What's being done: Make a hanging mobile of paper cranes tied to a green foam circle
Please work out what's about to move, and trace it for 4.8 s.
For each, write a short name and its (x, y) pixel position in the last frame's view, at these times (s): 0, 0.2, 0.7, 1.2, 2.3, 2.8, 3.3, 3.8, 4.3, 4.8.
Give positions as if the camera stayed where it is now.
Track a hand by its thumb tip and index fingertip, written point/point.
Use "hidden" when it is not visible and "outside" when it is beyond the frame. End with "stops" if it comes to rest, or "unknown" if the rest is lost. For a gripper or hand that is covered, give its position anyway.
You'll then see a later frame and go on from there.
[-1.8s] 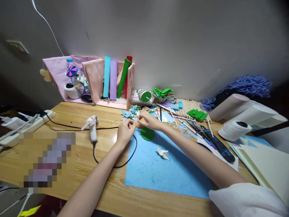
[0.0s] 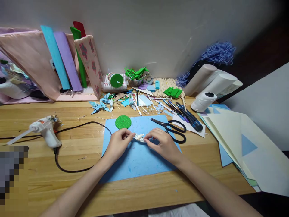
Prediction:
right hand: (146, 139)/(146, 141) (145, 139)/(145, 141) (145, 139)/(144, 141) (159, 122)/(157, 122) (162, 112)/(161, 114) (159, 112)/(160, 114) (160, 123)/(160, 124) (147, 136)/(147, 138) (145, 137)/(144, 140) (144, 139)/(142, 141)

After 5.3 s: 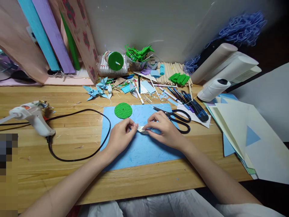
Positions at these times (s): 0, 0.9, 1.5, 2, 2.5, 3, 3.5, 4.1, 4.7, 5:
white hot glue gun: (35, 115) (35, 115) (35, 115) (35, 115) (35, 115) (35, 115) (35, 115) (32, 123) (116, 94) (163, 104)
white paper crane: (141, 128) (142, 130) (141, 130) (141, 130) (139, 123) (88, 123) hidden hidden hidden hidden
left hand: (137, 125)/(136, 129) (137, 126)/(136, 129) (137, 125)/(136, 129) (138, 125)/(136, 129) (132, 119)/(130, 124) (86, 99)/(90, 105) (76, 110)/(78, 111) (36, 145)/(38, 139) (80, 121)/(89, 116) (128, 84)/(126, 83)
right hand: (147, 130)/(143, 130) (147, 129)/(144, 130) (145, 129)/(143, 129) (145, 129)/(143, 129) (147, 131)/(144, 124) (120, 107)/(121, 111) (118, 100)/(117, 101) (21, 140)/(32, 135) (108, 115)/(110, 124) (158, 112)/(152, 119)

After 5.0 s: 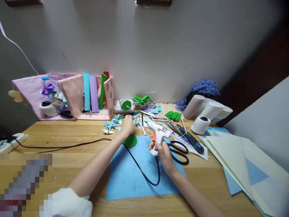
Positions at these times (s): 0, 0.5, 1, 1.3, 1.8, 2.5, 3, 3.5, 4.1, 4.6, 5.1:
white hot glue gun: (159, 135) (155, 144) (146, 156) (147, 156) (147, 157) (147, 153) (89, 134) (84, 134) stops
white paper crane: hidden hidden hidden hidden hidden hidden hidden (106, 146) (109, 131) stops
light blue paper crane: (134, 120) (129, 131) (121, 141) (120, 141) (120, 140) (117, 140) (40, 159) (106, 159) (148, 154) (142, 152) (142, 152)
left hand: (136, 120)/(135, 119) (125, 127)/(125, 129) (117, 140)/(117, 141) (117, 140)/(117, 141) (116, 140)/(116, 142) (109, 137)/(108, 139) (35, 158)/(34, 159) (102, 153)/(100, 153) (146, 146)/(141, 148) (139, 145)/(137, 148) (139, 144)/(138, 148)
right hand: (155, 140)/(152, 146) (152, 154)/(147, 155) (143, 172)/(141, 172) (145, 173)/(142, 174) (144, 173)/(142, 174) (143, 167)/(139, 166) (78, 145)/(86, 139) (99, 139)/(100, 136) (162, 130)/(162, 132) (146, 130)/(145, 132) (144, 121)/(143, 122)

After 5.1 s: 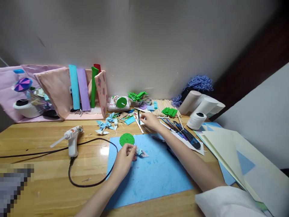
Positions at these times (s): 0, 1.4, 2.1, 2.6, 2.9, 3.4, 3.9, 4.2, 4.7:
right hand: (141, 119)/(140, 120) (163, 115)/(162, 116) (163, 113)/(162, 114) (162, 109)/(163, 111) (166, 103)/(165, 102) (169, 135)/(162, 138) (155, 146)/(155, 144) (154, 145)/(153, 148) (150, 154)/(149, 155)

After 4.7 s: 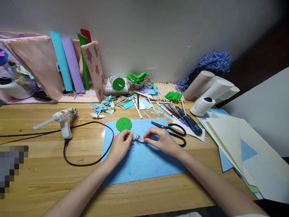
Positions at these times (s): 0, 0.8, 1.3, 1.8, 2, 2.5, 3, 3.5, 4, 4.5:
right hand: (145, 139)/(144, 140) (144, 138)/(143, 140) (144, 139)/(144, 140) (163, 112)/(162, 113) (161, 111)/(160, 112) (160, 111)/(161, 111) (161, 109)/(161, 108) (160, 111)/(161, 111) (161, 110)/(160, 109) (151, 129)/(150, 128)

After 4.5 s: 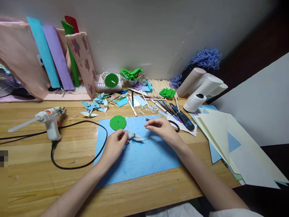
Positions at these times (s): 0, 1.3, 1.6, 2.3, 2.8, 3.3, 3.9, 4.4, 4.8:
left hand: (130, 133)/(130, 137) (131, 133)/(130, 136) (130, 133)/(130, 136) (131, 134)/(130, 137) (133, 135)/(132, 138) (136, 137)/(134, 139) stops
right hand: (146, 127)/(145, 126) (145, 129)/(142, 129) (144, 130)/(142, 131) (140, 138)/(143, 139) (141, 138)/(143, 139) (141, 137)/(142, 139) (139, 135)/(140, 136) (136, 140)/(137, 137) (139, 137)/(138, 137)

